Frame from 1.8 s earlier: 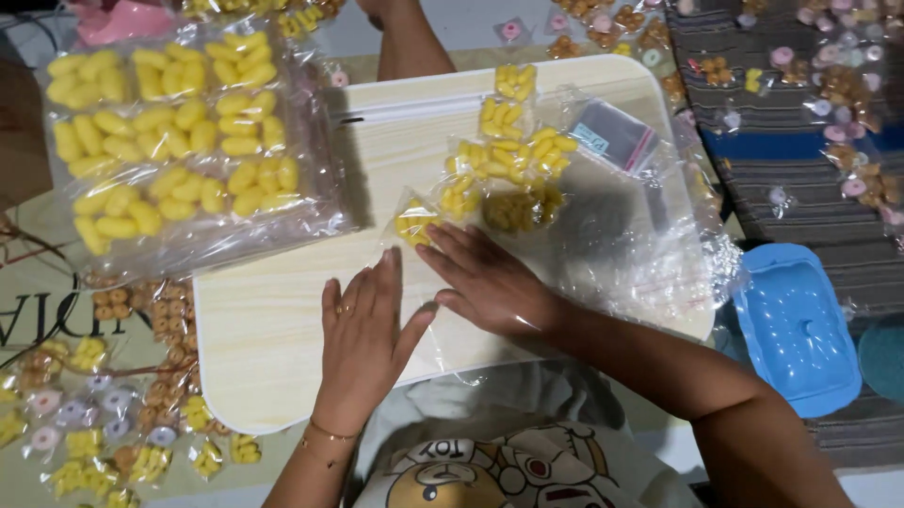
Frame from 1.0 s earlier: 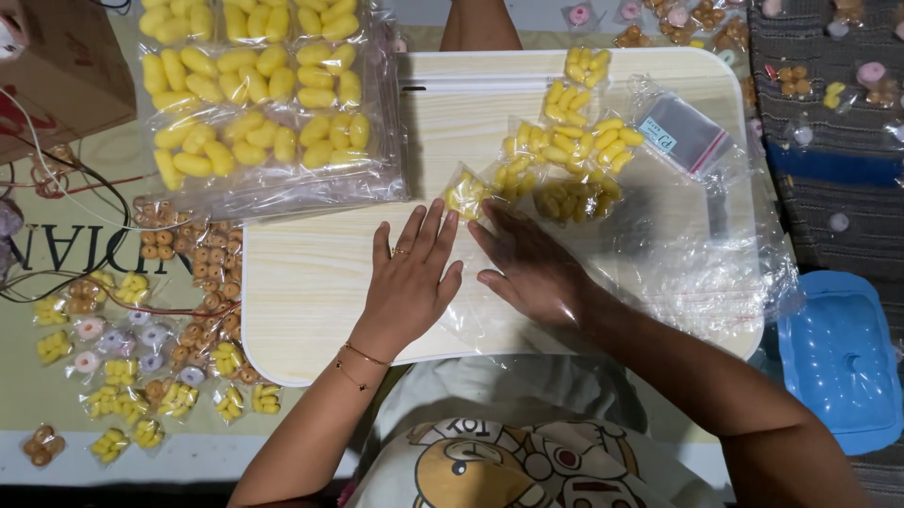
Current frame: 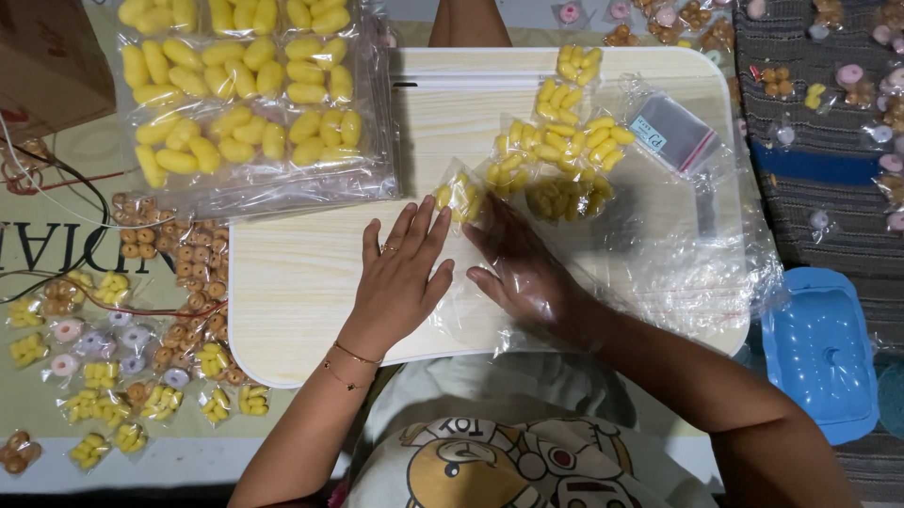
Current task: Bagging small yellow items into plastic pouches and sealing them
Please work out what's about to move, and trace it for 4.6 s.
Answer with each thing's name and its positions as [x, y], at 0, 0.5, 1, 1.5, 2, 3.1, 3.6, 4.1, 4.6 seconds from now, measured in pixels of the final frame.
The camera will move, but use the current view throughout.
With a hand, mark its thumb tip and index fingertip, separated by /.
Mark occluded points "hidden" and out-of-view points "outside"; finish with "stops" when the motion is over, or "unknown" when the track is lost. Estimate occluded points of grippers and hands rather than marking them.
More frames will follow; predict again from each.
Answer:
small packet of yellow pieces: [578, 63] [578, 63] [578, 63] [578, 63] [578, 63] [578, 63] [572, 62] [580, 75] [556, 109]
left hand: [451, 266]/[449, 213] [451, 266]/[452, 213] [448, 266]/[452, 214] [448, 267]/[447, 215] [471, 287]/[448, 217] [470, 313]/[459, 263] [471, 310]/[460, 262] [471, 309]/[461, 260] [478, 282]/[469, 234]
right hand: [468, 277]/[461, 227] [479, 271]/[459, 235] [471, 267]/[468, 226] [472, 274]/[463, 224] [538, 331]/[523, 266] [626, 131]/[621, 123] [574, 58]/[586, 24] [562, 88]/[584, 59] [589, 114]/[593, 68]

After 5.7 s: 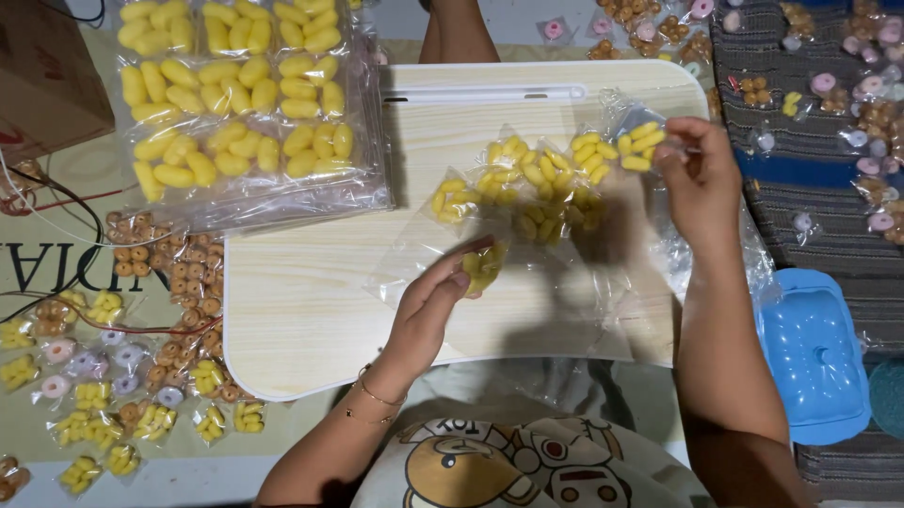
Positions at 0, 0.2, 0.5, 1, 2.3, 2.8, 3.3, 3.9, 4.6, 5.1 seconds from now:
large clear plastic bag: [497, 272] [497, 272] [497, 272] [497, 272] [497, 272] [488, 273] [485, 272] stops
small packet of yellow pieces: [482, 267] [478, 263] [486, 261] [497, 270] [501, 285] [663, 228] [643, 253] [610, 319] [580, 297] [521, 300]
left hand: [465, 275]/[489, 240] [457, 274]/[478, 237] [462, 269]/[480, 231] [501, 292]/[485, 266] [511, 304]/[481, 291] [533, 342]/[542, 302] [530, 334]/[540, 304] [526, 316]/[544, 291] [537, 322]/[553, 287] [520, 331]/[530, 283]
right hand: [657, 153]/[668, 127] [643, 175]/[656, 133] [548, 267]/[543, 220] [508, 287]/[508, 266] [519, 287]/[515, 263] [683, 233]/[720, 214] [672, 247]/[677, 237] [607, 329]/[596, 309] [597, 291]/[592, 275] [553, 303]/[546, 285]

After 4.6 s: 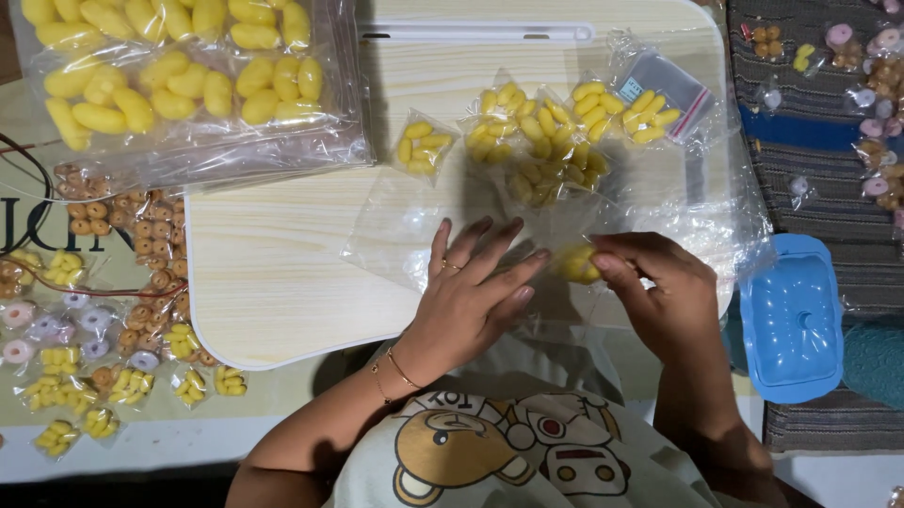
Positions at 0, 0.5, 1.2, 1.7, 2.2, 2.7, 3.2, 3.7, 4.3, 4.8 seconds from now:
small packet of yellow pieces: [578, 264] [515, 266] [508, 262] [508, 262] [473, 259] [423, 242] [414, 214] [407, 205] [408, 193] [406, 187]
left hand: [532, 291]/[550, 254] [513, 300]/[526, 249] [425, 262]/[401, 206] [431, 266]/[407, 209] [430, 266]/[409, 208] [430, 265]/[408, 207] [427, 261]/[405, 202] stops
right hand: [596, 258]/[592, 241] [548, 270]/[542, 250] [583, 243]/[543, 260] [609, 266]/[576, 285] [502, 294]/[498, 281] [449, 261]/[428, 254] [439, 255]/[427, 232] [440, 257]/[412, 243] [440, 262]/[411, 228] [437, 261]/[414, 219]

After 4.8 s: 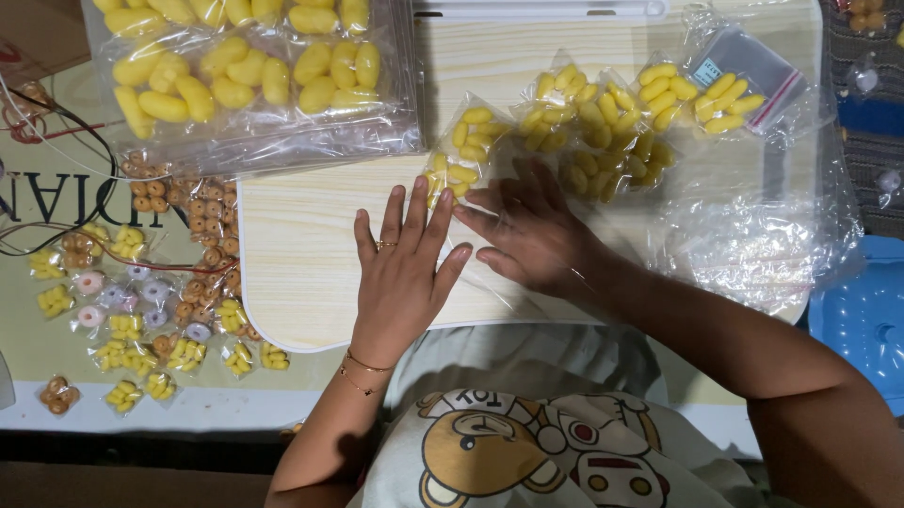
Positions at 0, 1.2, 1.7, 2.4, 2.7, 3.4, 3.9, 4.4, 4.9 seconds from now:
large clear plastic bag: [508, 231] [509, 230] [511, 229] [518, 221] [520, 218] [532, 221] stops
small packet of yellow pieces: [726, 103] [726, 103] [726, 103] [726, 103] [726, 103] [726, 103] [755, 99] [820, 85] [852, 77]
left hand: [470, 252]/[450, 192] [444, 238]/[435, 213] [445, 239]/[444, 206] stops
right hand: [479, 254]/[458, 211] [479, 245]/[458, 204] [482, 248]/[459, 203] [595, 292]/[573, 260] [733, 255]/[728, 223] [767, 137]/[765, 102] [719, 130]/[746, 86] [836, 89]/[818, 78] [802, 89]/[850, 75]

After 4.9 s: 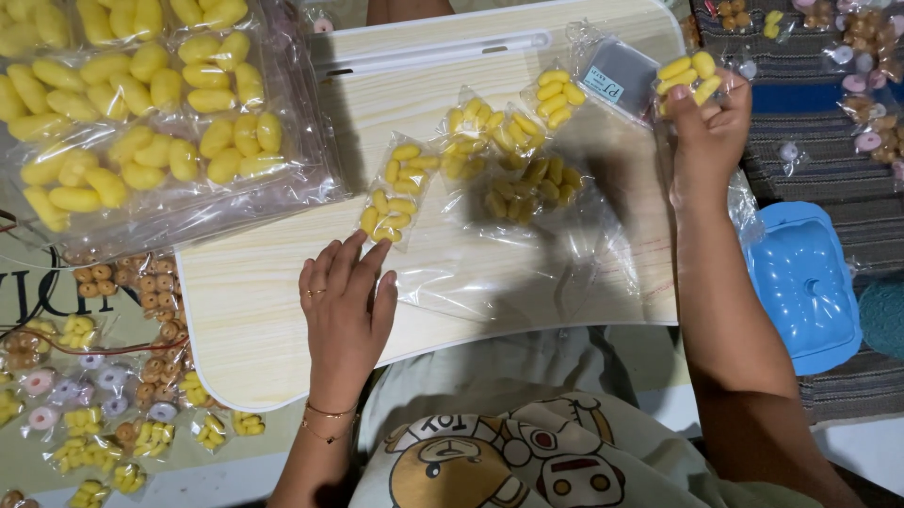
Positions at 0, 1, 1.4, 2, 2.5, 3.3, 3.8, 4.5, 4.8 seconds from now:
small packet of yellow pieces: [688, 80] [871, 66] [499, 301] [470, 287] [477, 273] [485, 291] [496, 297] [656, 196] [634, 213]
left hand: [389, 278]/[386, 245] [393, 280]/[383, 238] [496, 308]/[492, 257] [474, 286]/[472, 261] [472, 285]/[458, 241] [497, 306]/[489, 275] [502, 312]/[497, 293] [520, 333]/[513, 265] [515, 323]/[509, 264]
right hand: [676, 90]/[711, 73] [850, 76]/[874, 39] [512, 304]/[501, 264] [488, 288]/[483, 260] [499, 275]/[494, 254] [507, 285]/[495, 258] [500, 299]/[497, 272] [689, 173]/[683, 166] [642, 197]/[654, 190]

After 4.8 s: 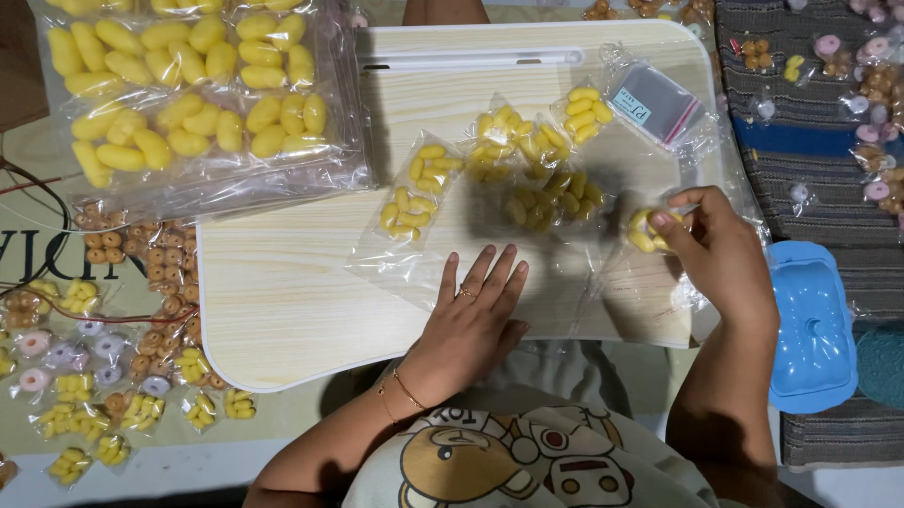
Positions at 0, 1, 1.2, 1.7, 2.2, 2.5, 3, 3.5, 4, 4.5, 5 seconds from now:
small packet of yellow pieces: [655, 229] [647, 234] [647, 233] [649, 229] [626, 290] [542, 287] [509, 277] [490, 282] [449, 288] [427, 282] [413, 272]
left hand: [525, 327]/[526, 268] [523, 301]/[522, 257] [524, 302]/[522, 255] [521, 301]/[523, 256] [519, 299]/[521, 260] [519, 301]/[525, 256] [440, 264]/[427, 208] [413, 278]/[380, 216] [394, 277]/[382, 222] [416, 288]/[383, 222] [424, 295]/[381, 221]
right hand: [661, 216]/[673, 210] [635, 265]/[651, 231] [634, 259]/[651, 230] [648, 249]/[652, 226] [653, 302]/[634, 281] [576, 294]/[556, 283] [538, 301]/[521, 279] [547, 288]/[527, 272] [489, 313]/[464, 292] [440, 293]/[433, 288] [436, 293]/[422, 276]

